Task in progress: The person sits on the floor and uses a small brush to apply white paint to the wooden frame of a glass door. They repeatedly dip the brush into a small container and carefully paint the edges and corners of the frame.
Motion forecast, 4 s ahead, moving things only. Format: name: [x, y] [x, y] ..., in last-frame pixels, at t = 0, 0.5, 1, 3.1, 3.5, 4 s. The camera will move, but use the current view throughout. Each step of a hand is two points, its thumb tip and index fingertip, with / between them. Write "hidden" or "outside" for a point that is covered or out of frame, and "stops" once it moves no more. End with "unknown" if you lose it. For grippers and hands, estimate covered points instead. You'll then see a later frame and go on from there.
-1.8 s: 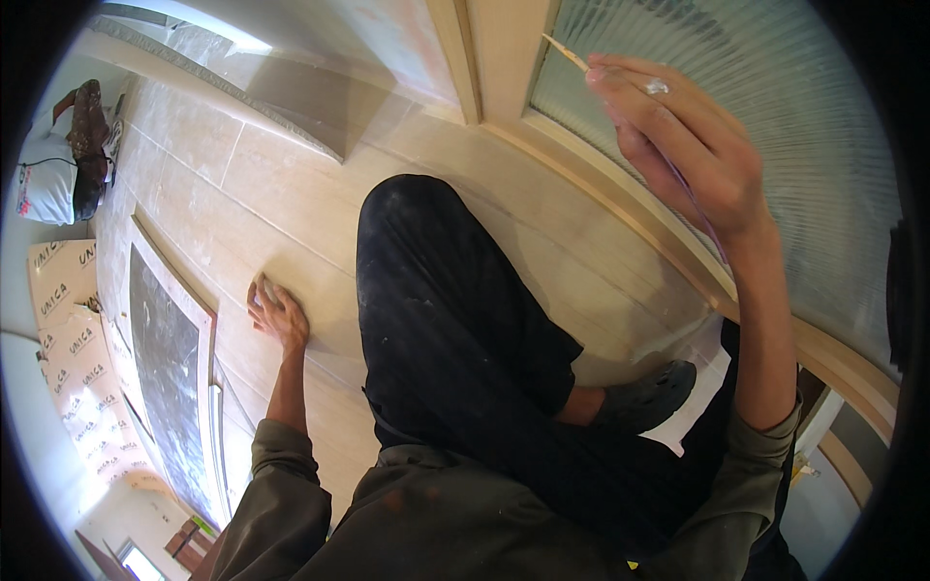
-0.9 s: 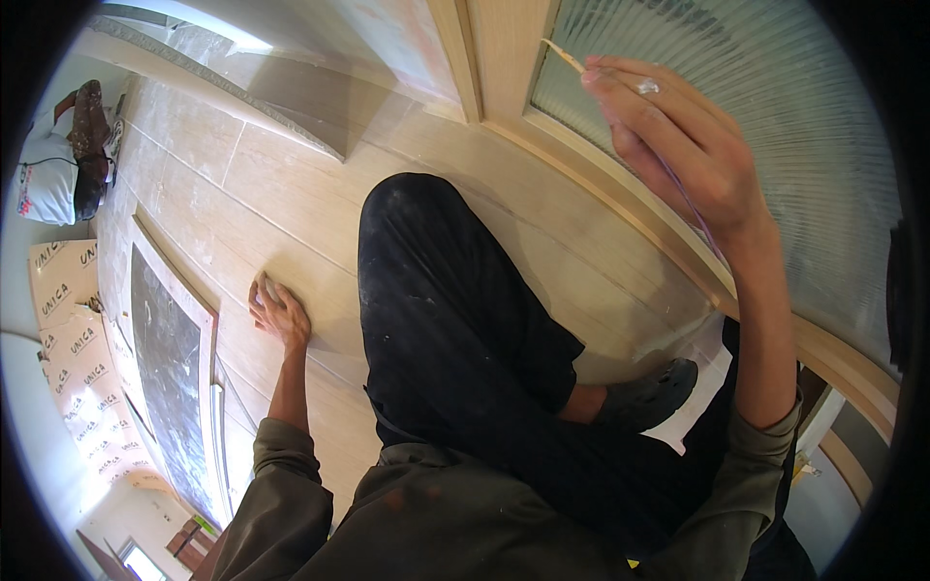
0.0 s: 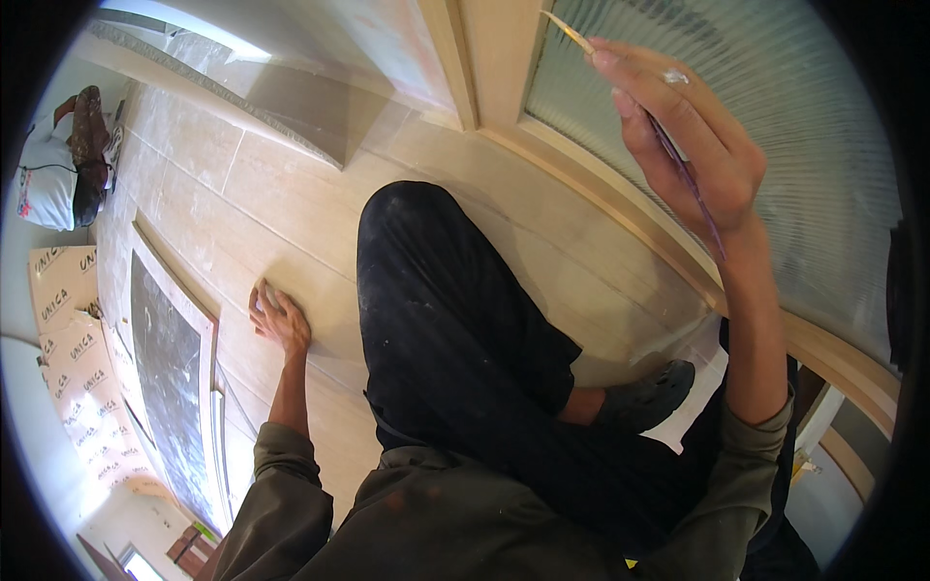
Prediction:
small purple-handled paintbrush: [654, 126] [651, 128] [639, 145] [623, 148] stops
right hand: [630, 91]/[606, 61] [616, 96]/[602, 70] [599, 127]/[591, 98] [596, 141]/[576, 106] stops

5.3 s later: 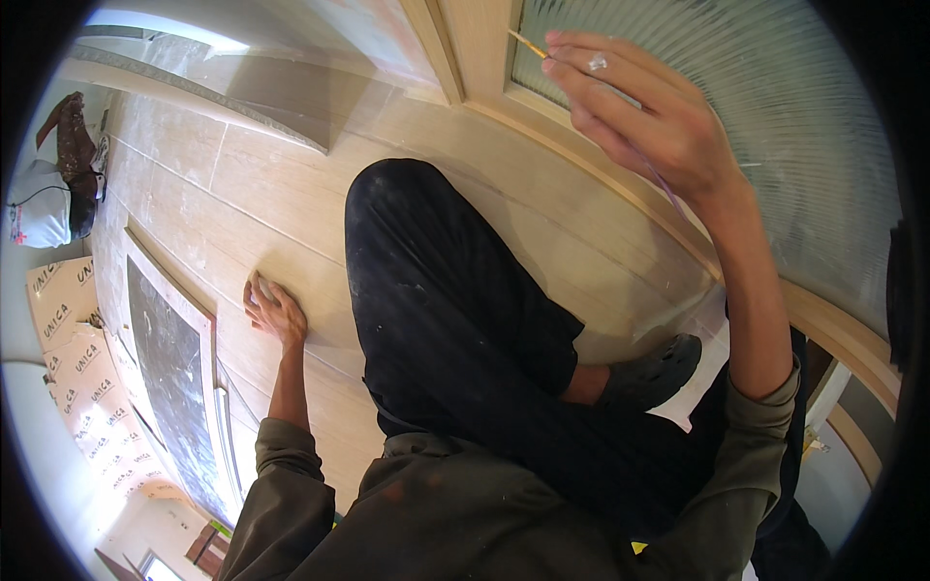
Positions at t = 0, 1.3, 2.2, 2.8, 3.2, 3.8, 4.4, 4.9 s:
small purple-handled paintbrush: [609, 119] [608, 119] [614, 114] [674, 147] [805, 426] hidden hidden hidden
left hand: [272, 284]/[255, 275] [272, 283]/[255, 275] [272, 281]/[255, 274] [274, 280]/[258, 273] [301, 263]/[289, 249] [401, 13]/outside unknown
right hand: [582, 107]/[561, 75] [572, 107]/[557, 78] [578, 97]/[558, 65] [632, 102]/[614, 76] [785, 370]/[813, 379] unknown

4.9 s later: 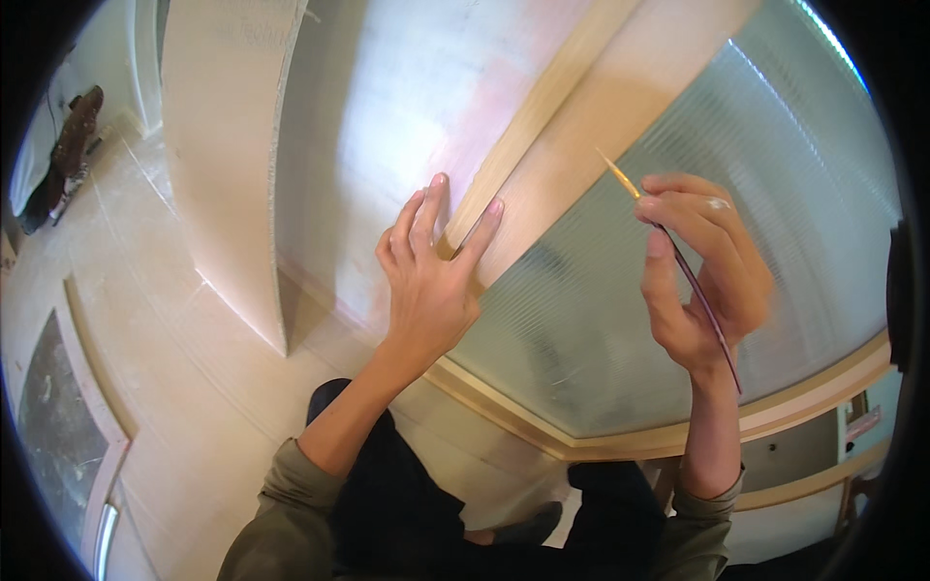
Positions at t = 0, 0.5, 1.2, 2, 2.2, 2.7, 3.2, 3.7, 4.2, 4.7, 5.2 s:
small purple-handled paintbrush: [683, 261] [675, 307] [741, 537] [695, 540] [695, 538] [699, 543] [746, 524] [548, 422] [496, 384] [484, 381] [477, 377]
left hand: [447, 269]/[493, 208] [438, 283]/[490, 232] [403, 239]/[398, 188] [388, 205]/[383, 154] [383, 202]/[376, 152] [375, 205]/[376, 155] [279, 344]/[288, 314] [183, 503]/[162, 494] [180, 512]/[162, 502] [171, 508]/[153, 498] [170, 508]/[152, 498]
right hand: [657, 237]/[653, 211] [663, 289]/[654, 263] [738, 521]/[744, 514] [688, 533]/[688, 531] [687, 533]/[688, 530] [691, 536]/[689, 535] [743, 525]/[744, 510] [528, 412]/[516, 405] [481, 371]/[469, 366] [469, 362]/[461, 357] [463, 363]/[461, 352]

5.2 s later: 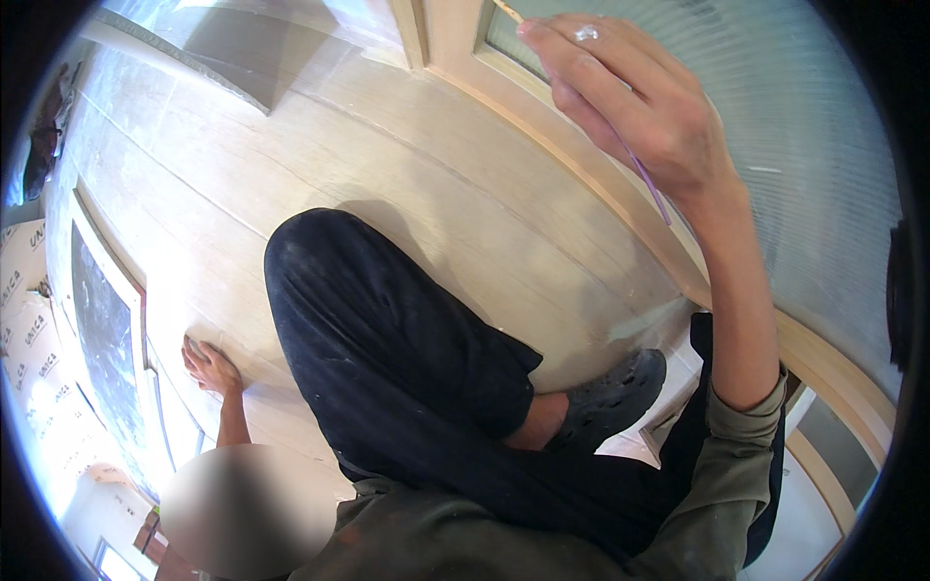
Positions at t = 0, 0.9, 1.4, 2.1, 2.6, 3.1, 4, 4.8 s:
right hand: [561, 64]/[553, 32] [563, 76]/[517, 37] [560, 83]/[518, 46] [558, 81]/[534, 45] [568, 73]/[541, 33] [574, 75]/[542, 33] [562, 83]/[534, 41] [557, 81]/[535, 42]

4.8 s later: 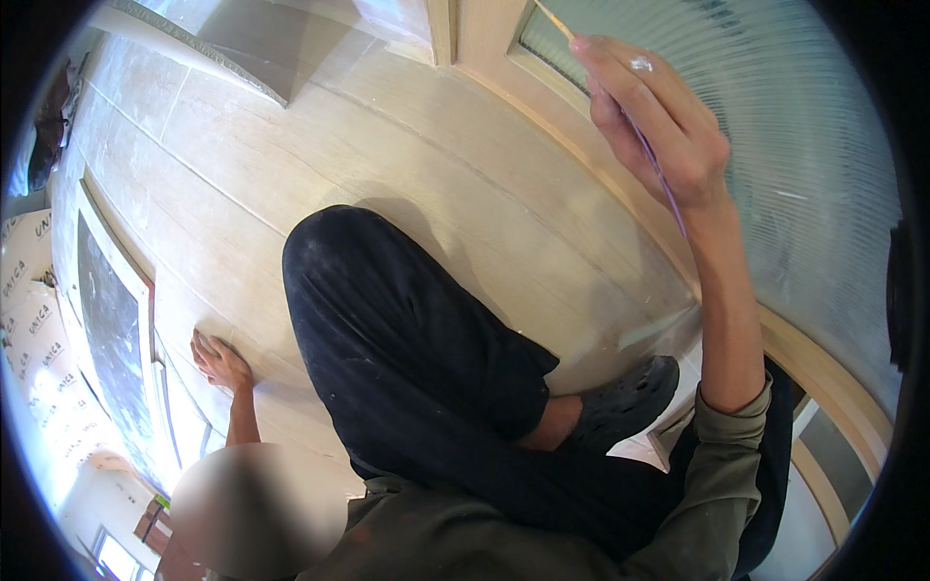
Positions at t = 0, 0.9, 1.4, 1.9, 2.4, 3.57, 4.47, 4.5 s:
small purple-handled paintbrush: [628, 113] [612, 118] [611, 115] [608, 114] [604, 119] [603, 116] stops
right hand: [595, 90]/[579, 51] [578, 98]/[563, 66] [582, 104]/[561, 60] [583, 95]/[564, 57] [578, 101]/[561, 63] [572, 105]/[557, 66] [579, 90]/[567, 54] [579, 90]/[567, 55]

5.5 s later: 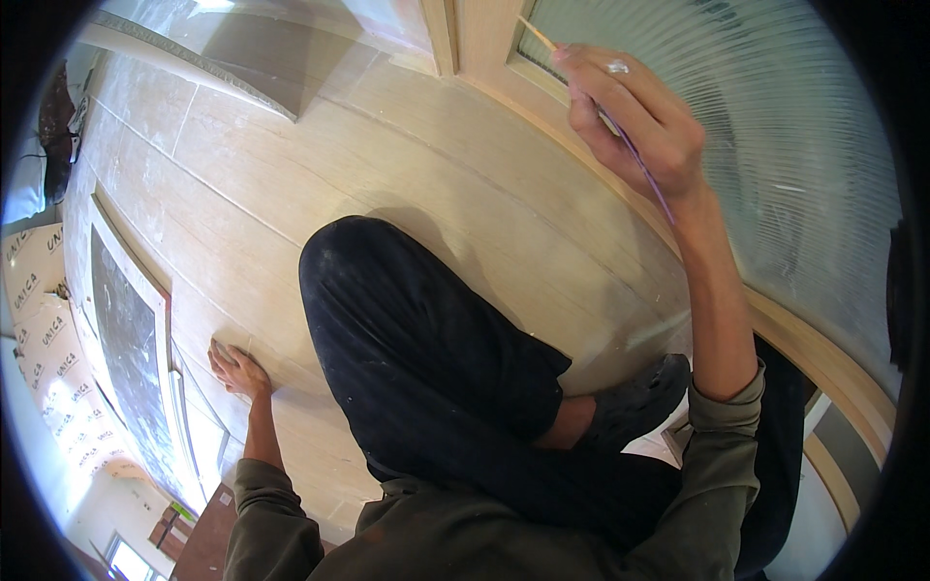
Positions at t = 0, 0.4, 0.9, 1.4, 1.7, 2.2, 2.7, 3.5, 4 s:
small purple-handled paintbrush: [610, 116] [605, 120] [595, 131] [595, 132] [591, 130] [590, 129] [589, 127] [602, 118] [600, 125]
right hand: [576, 90]/[565, 61] [570, 101]/[560, 66] [562, 113]/[551, 75] [559, 113]/[546, 76] [559, 112]/[547, 75] [556, 107]/[548, 71] [559, 106]/[547, 72] stops

